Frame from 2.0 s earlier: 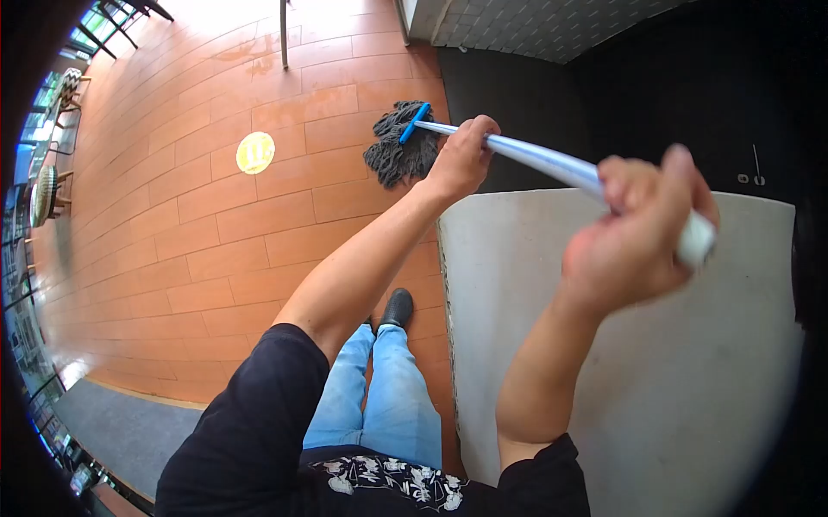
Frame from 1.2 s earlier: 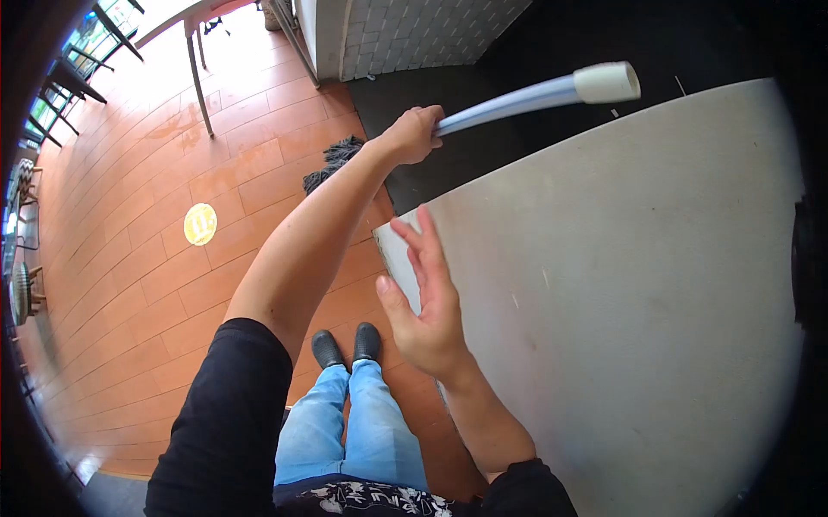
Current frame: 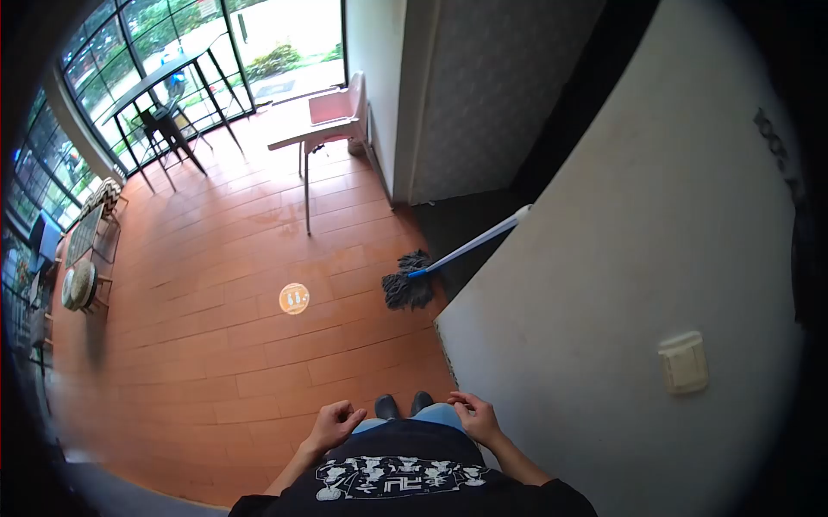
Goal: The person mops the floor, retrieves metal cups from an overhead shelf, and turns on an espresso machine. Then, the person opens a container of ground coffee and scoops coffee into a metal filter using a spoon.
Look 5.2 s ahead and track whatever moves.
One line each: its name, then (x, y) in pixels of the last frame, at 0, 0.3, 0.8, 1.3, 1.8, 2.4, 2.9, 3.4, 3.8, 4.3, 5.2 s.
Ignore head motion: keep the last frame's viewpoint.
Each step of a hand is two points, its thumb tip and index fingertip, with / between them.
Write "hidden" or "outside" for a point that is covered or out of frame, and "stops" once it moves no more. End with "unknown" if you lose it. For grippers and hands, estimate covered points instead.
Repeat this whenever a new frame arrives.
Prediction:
left hand: (365, 412)/(351, 422) (396, 414)/(377, 418) (497, 461)/(482, 459) (532, 514)/(529, 505) outside outside outside unknown
right hand: (455, 404)/(450, 393) (461, 419)/(457, 410) (527, 497)/(526, 489) outside outside outside unknown

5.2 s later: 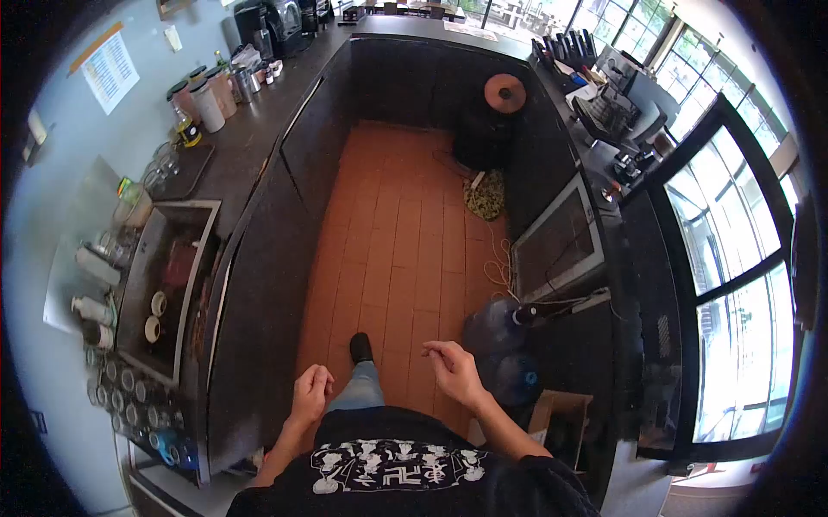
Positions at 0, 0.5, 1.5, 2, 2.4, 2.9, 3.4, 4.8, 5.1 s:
left hand: (323, 368)/(330, 383) (351, 202)/(348, 215) (404, 94)/(404, 102) (411, 67)/(408, 74) (422, 65)/(421, 71) (407, 69)/(409, 77) (364, 61)/(368, 67) outside outside
right hand: (433, 354)/(427, 346) (436, 237)/(433, 232) (457, 98)/(455, 97) (456, 81)/(455, 80) (465, 75)/(462, 75) (448, 66)/(445, 67) (399, 58)/(396, 59) outside outside

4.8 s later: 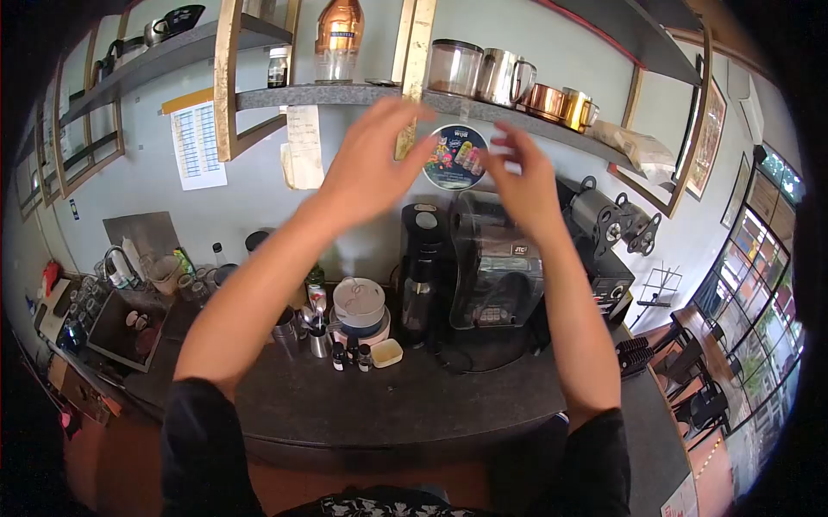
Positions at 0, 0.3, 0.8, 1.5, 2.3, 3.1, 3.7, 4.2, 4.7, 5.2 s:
small clear coffee jar with black lid: (454, 69) (471, 68) (466, 70) (353, 372) (235, 375) hidden hidden (237, 375) stops
silver steel pitcher: (501, 78) (501, 78) (501, 78) hidden hidden (504, 86) (505, 80) (414, 279) (288, 396) (276, 390)
left hand: (431, 141)/(431, 113) (480, 69)/(462, 42) (475, 82)/(420, 39) (358, 404)/(323, 359) (250, 392)/(225, 369) (492, 52)/(478, 50) (500, 48)/(488, 51) (412, 331)/(376, 268) (302, 412)/(260, 387) (295, 403)/(251, 386)
right hand: (482, 154)/(495, 125) (492, 83)/(489, 72) (482, 77)/(482, 75) (368, 403)/(368, 372) (274, 398)/(273, 378) (545, 62)/(551, 74) (541, 59)/(539, 74) (463, 301)/(463, 289) (319, 402)/(316, 394) (308, 393)/(307, 378)

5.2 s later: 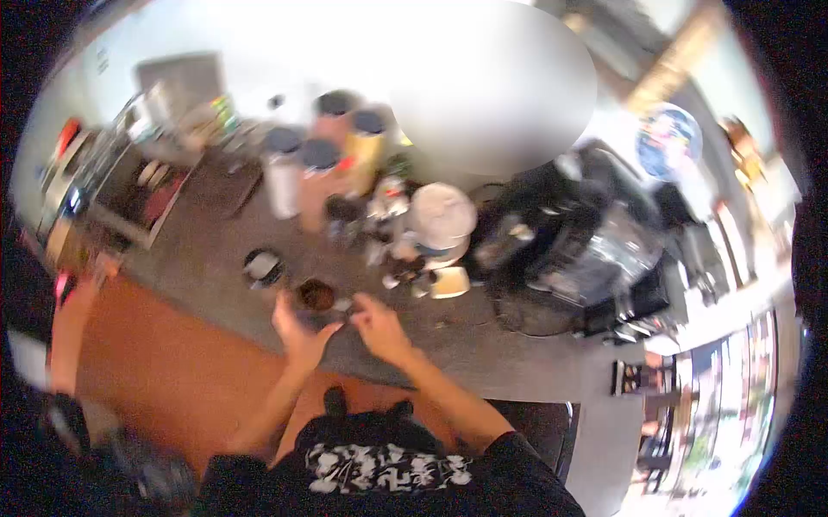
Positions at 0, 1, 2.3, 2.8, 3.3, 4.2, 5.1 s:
copper metal coffee filter: (739, 140) (740, 146) (320, 291) stops
small gold metal pitcher: (750, 168) (750, 168) (750, 168) (750, 168) (750, 168) (761, 170) (402, 326)
left hand: (333, 323)/(284, 293) (751, 161)/(734, 108) (330, 312)/(296, 278) (328, 308)/(290, 279) (467, 296)/(472, 280) (759, 163)/(748, 139) (381, 366)/(373, 339)
right hand: (355, 318)/(357, 297) (750, 178)/(750, 168) (333, 308)/(331, 264) (331, 304)/(328, 265) (593, 252)/(602, 226) (770, 175)/(762, 174) (426, 340)/(424, 346)

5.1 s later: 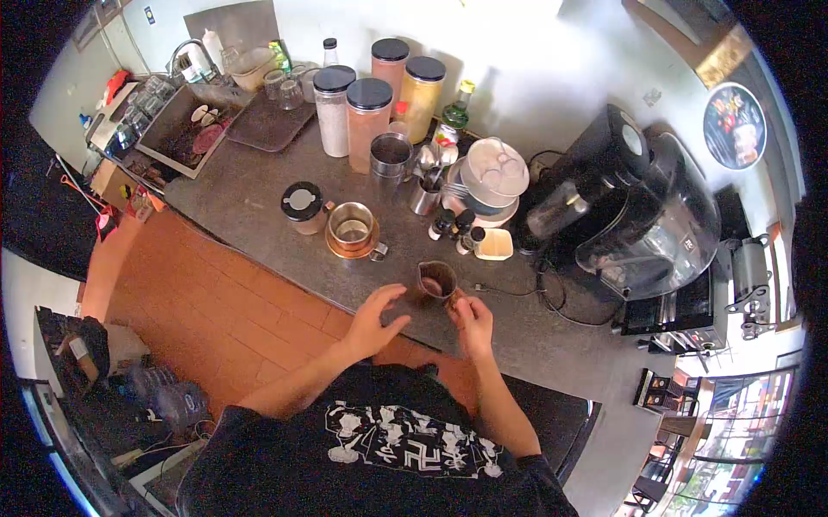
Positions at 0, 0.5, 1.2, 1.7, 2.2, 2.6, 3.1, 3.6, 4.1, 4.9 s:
small gold metal pitcher: (436, 280) (422, 257) (422, 255) (422, 255) hidden hidden hidden hidden hidden hidden
left hand: (407, 319)/(402, 289) (351, 286)/(347, 269) (391, 368)/(393, 362) (422, 465)/(426, 461) outside outside outside outside outside outside
right hand: (459, 300)/(455, 306) (450, 269)/(446, 274) (459, 396)/(455, 388) (435, 509)/(436, 502) outside outside outside outside outside outside

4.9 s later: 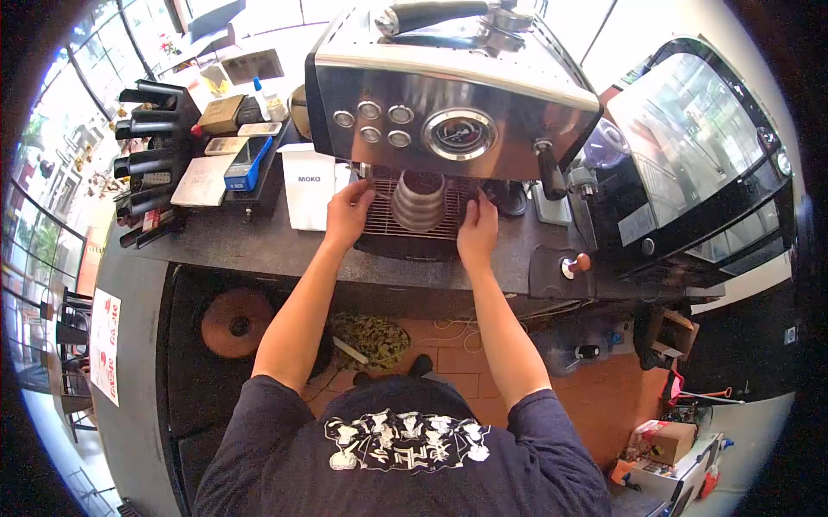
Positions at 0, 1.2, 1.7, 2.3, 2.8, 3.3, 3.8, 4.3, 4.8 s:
ribbed steel gooseneck kettle: (419, 200) (360, 193) stops
left hand: (372, 192)/(366, 184) (320, 189)/(320, 184) (314, 197)/(308, 189) (336, 125)/(308, 81) (343, 122)/(309, 80) (343, 123)/(308, 80) (344, 121)/(311, 83) stops
right hand: (473, 203)/(479, 191) (421, 190)/(426, 183) (428, 202)/(432, 189) (414, 118)/(455, 57) stops

